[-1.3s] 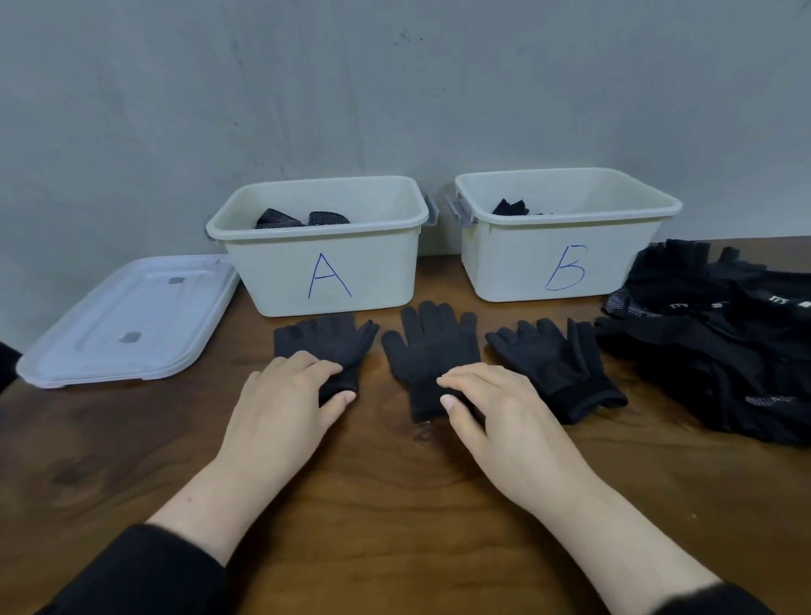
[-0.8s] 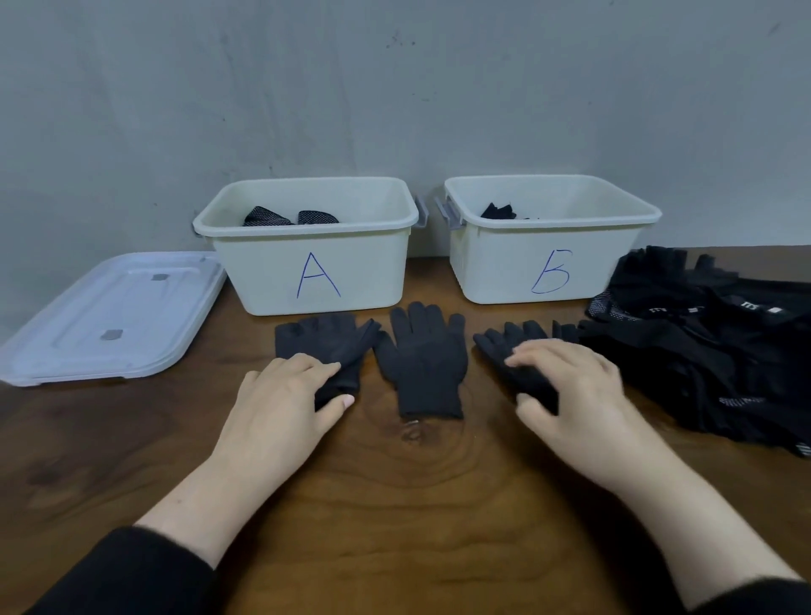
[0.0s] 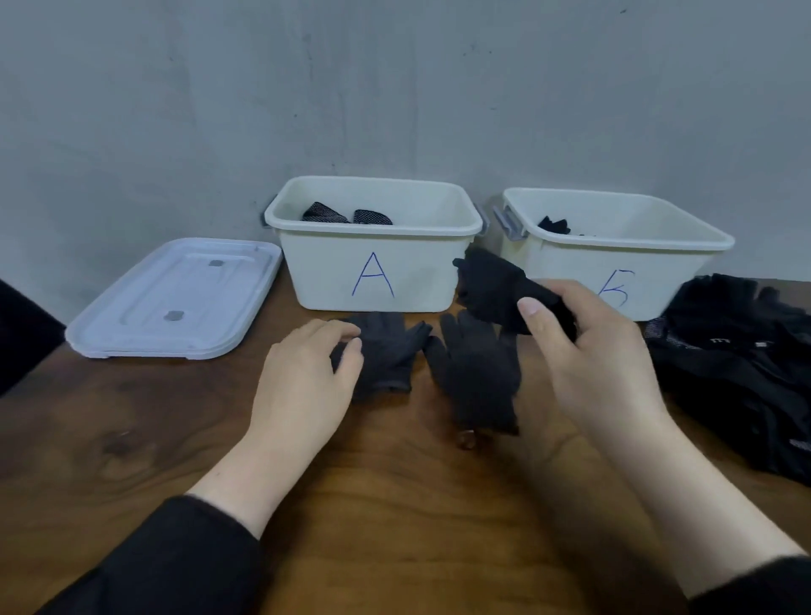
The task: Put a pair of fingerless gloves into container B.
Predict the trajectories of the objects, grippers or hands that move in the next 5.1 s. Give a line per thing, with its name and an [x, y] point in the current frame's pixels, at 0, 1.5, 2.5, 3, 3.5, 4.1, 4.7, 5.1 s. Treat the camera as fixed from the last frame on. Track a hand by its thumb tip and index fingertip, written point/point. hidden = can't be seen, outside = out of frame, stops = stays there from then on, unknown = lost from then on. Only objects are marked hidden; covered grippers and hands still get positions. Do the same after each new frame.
black fingerless glove: [507, 292] [360, 346] stops
black full-finger glove with dotted palm: hidden hidden [721, 387] [681, 383] [679, 357] [593, 389] [586, 393] [594, 354]
left hand: [351, 340]/[356, 330] [356, 343]/[356, 333] [652, 413]/[657, 387] [691, 385]/[653, 326] [605, 352]/[612, 345] [503, 430]/[504, 404] [491, 417]/[495, 401] [479, 382]/[482, 376]
right hand: [529, 297]/[519, 290] [476, 377]/[462, 349] [778, 369]/[763, 372] [699, 328]/[721, 336] [705, 299]/[696, 303] [590, 463]/[575, 437] [574, 465]/[561, 432] [617, 335]/[606, 338]

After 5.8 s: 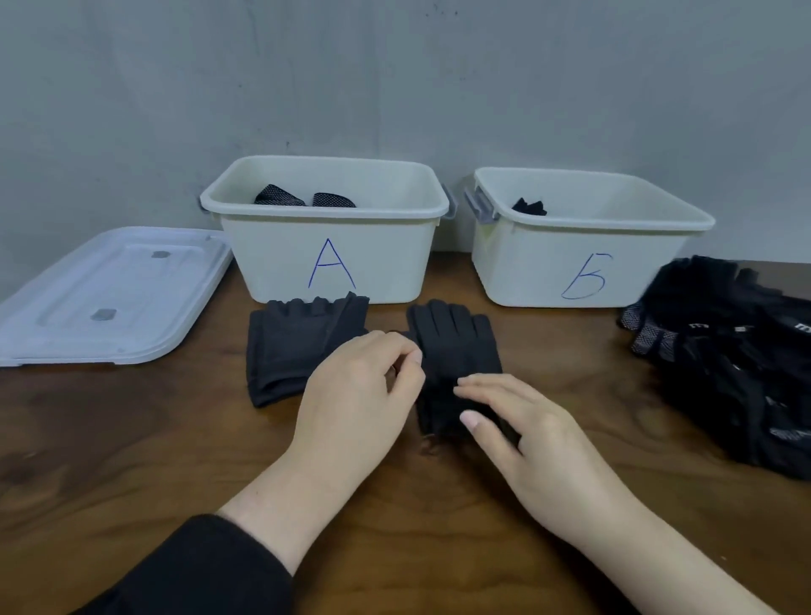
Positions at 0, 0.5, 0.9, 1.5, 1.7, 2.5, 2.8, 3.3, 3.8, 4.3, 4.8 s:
black fingerless glove with 5.11 strap: hidden hidden hidden [760, 413] [763, 414] outside [701, 392] [632, 314] [619, 380] [575, 366] [575, 368]
left hand: [411, 350]/[419, 364] [442, 372]/[433, 383] [609, 395]/[609, 393] [638, 423]/[632, 414] [637, 425]/[632, 415] [652, 397]/[648, 366] [629, 361]/[628, 337] [593, 300]/[601, 289] [580, 396]/[588, 391] [554, 411]/[566, 389] [546, 404]/[558, 389]
right hand: [465, 422]/[449, 388] [484, 394]/[467, 368] [658, 402]/[641, 403] [744, 401]/[745, 394] [745, 404]/[747, 409] outside [749, 335]/[750, 347] [716, 313]/[717, 285] [599, 426]/[597, 387] [590, 424]/[566, 399] [577, 432]/[560, 399]

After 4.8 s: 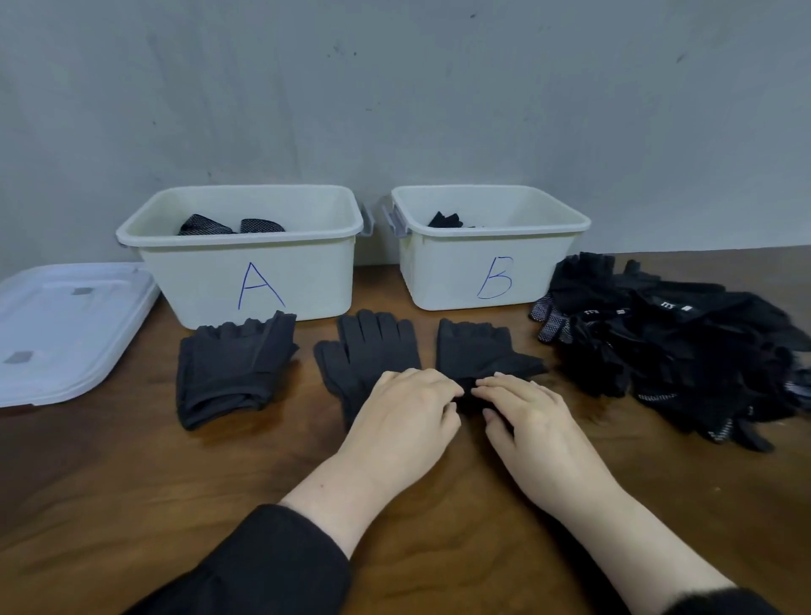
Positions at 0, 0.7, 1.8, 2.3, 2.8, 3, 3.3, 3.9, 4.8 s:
black fingerless glove with 5.11 strap: [482, 358] [441, 325] [241, 344] [251, 359] [251, 359] [251, 359] [251, 359] [251, 359] [238, 347]
black fingerless glove: hidden hidden hidden [594, 362] [572, 379] [547, 393] [530, 390] [496, 398] [490, 395]
left hand: [455, 392]/[469, 377] [349, 347]/[364, 344] [249, 338]/[266, 347] [541, 393]/[540, 392] [520, 358]/[514, 322] [537, 372]/[526, 338] [514, 368]/[523, 361] [475, 364]/[434, 406] [243, 381]/[241, 360]
right hand: [488, 413]/[473, 387] [469, 292]/[460, 294] [312, 361]/[301, 343] [568, 363]/[577, 337] [619, 334]/[601, 338] [576, 344]/[559, 348] [572, 339]/[550, 344] [520, 362]/[533, 323] [335, 402]/[324, 400]

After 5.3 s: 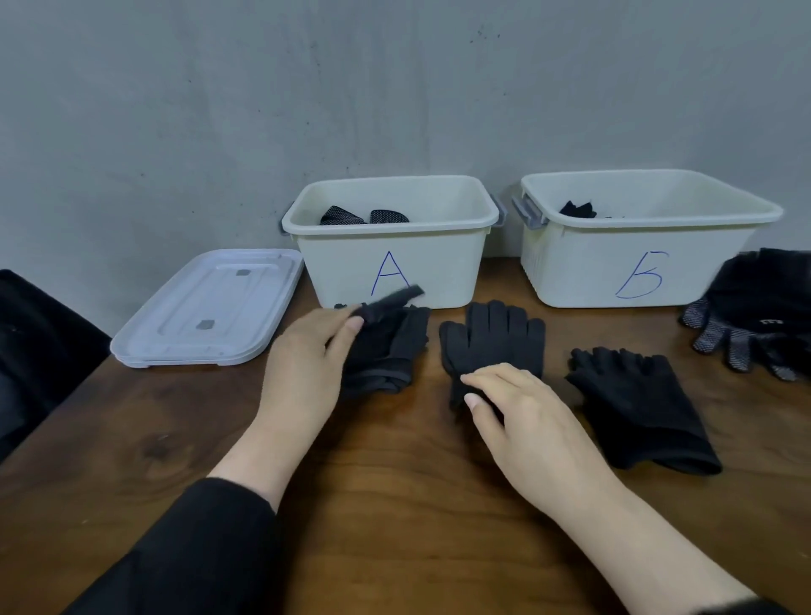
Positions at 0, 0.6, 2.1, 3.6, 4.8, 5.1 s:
black fingerless glove with 5.11 strap: [361, 317] [697, 285] [652, 398] [652, 313] [680, 190] [722, 116]
black fingerless glove: [644, 408] [644, 408] [671, 457] [652, 331] [682, 249] [732, 163]
left hand: [351, 318]/[362, 307] [567, 335]/[601, 342] [670, 451]/[671, 414] [633, 348]/[625, 339] [555, 226]/[564, 226] [556, 216]/[565, 209]
right hand: [471, 392]/[458, 372] [735, 294]/[723, 286] [720, 391]/[704, 384] [683, 288]/[656, 271] [755, 170]/[732, 169] [762, 75]/[762, 79]

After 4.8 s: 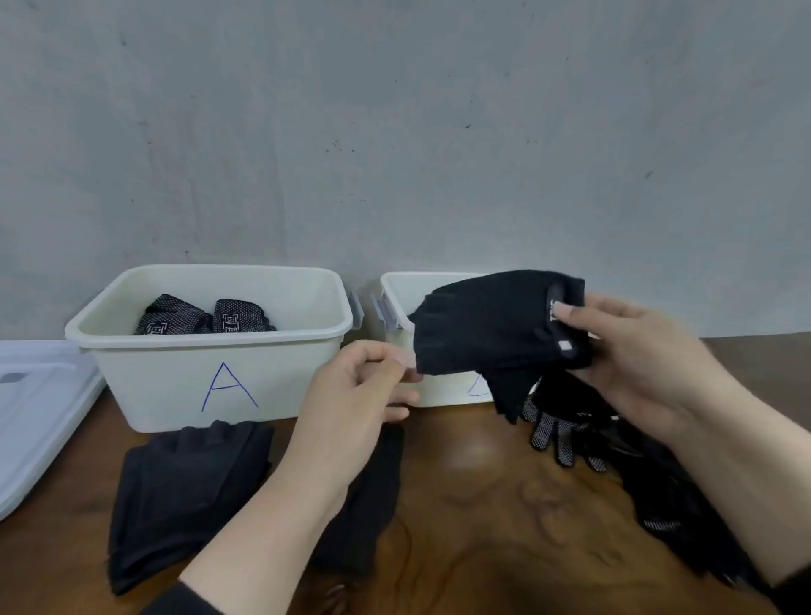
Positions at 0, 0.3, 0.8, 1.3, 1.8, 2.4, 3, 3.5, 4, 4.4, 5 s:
black fingerless glove with 5.11 strap: [501, 327] [529, 255] [435, 312] [442, 315] stops
black fingerless glove: [509, 374] [542, 290] hidden hidden hidden hidden hidden hidden hidden hidden hidden
black fingerless glove with 5.11 strap: hidden hidden hidden hidden hidden [610, 399] [610, 399] [586, 386] [545, 439] [521, 430] [507, 498]
left hand: [398, 353]/[408, 351] [403, 335]/[413, 324] [397, 344]/[406, 338] [399, 345]/[407, 339] [433, 331]/[439, 319] [510, 500]/[537, 478] [537, 486]/[542, 468] [530, 466]/[534, 447] [497, 427]/[506, 423] [496, 413]/[521, 404] [486, 556]/[492, 515]
right hand: [554, 313]/[538, 306] [553, 227]/[554, 227] [452, 306]/[456, 305] [470, 310]/[475, 315] [499, 257]/[491, 271] [575, 500]/[561, 493] [609, 441]/[605, 426] [608, 371]/[611, 379] [575, 404]/[571, 412] [502, 473]/[513, 424] [505, 528]/[496, 523]

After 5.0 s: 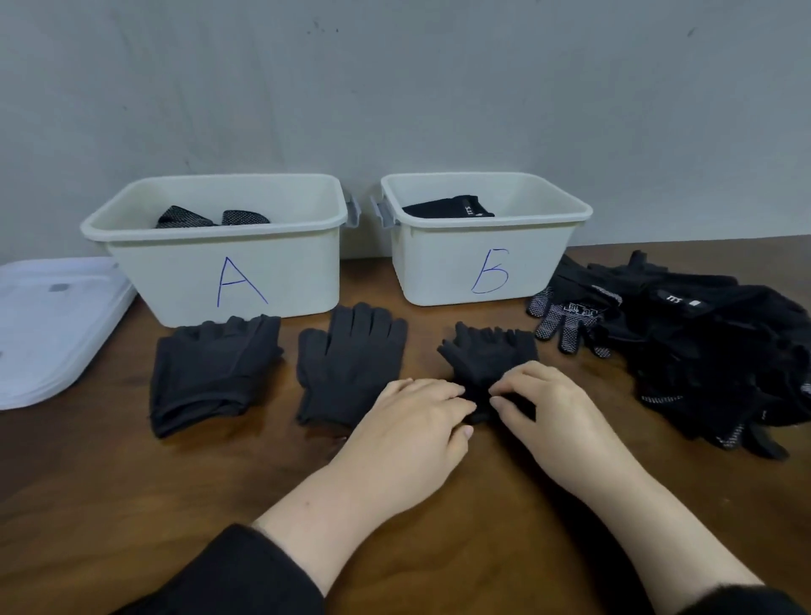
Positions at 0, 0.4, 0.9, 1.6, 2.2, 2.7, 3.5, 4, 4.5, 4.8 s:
black fingerless glove: [213, 370] [213, 370] [244, 352] [490, 290] [484, 361] [496, 363] [502, 356] [490, 358] [497, 357] [462, 357]
black fingerless glove with 5.11 strap: [492, 361] [482, 359] [469, 389] [469, 389] [469, 389] [503, 392] [512, 390] [496, 382] [496, 378] [461, 390]
left hand: [474, 414]/[484, 386] [397, 366]/[394, 365] [231, 391]/[240, 383] [414, 320]/[453, 292] [414, 378]/[441, 363] [492, 391]/[492, 364] [485, 382]/[498, 356] [432, 358]/[428, 344] [459, 340]/[496, 391] [439, 353]/[446, 338]
right hand: [497, 397]/[490, 394] [441, 397]/[430, 385] [319, 404]/[309, 399] [491, 307]/[471, 292] [483, 384]/[482, 345] [532, 376]/[517, 368] [535, 366]/[521, 363] [553, 343]/[521, 346] [561, 321]/[527, 323] [496, 391]/[471, 381]

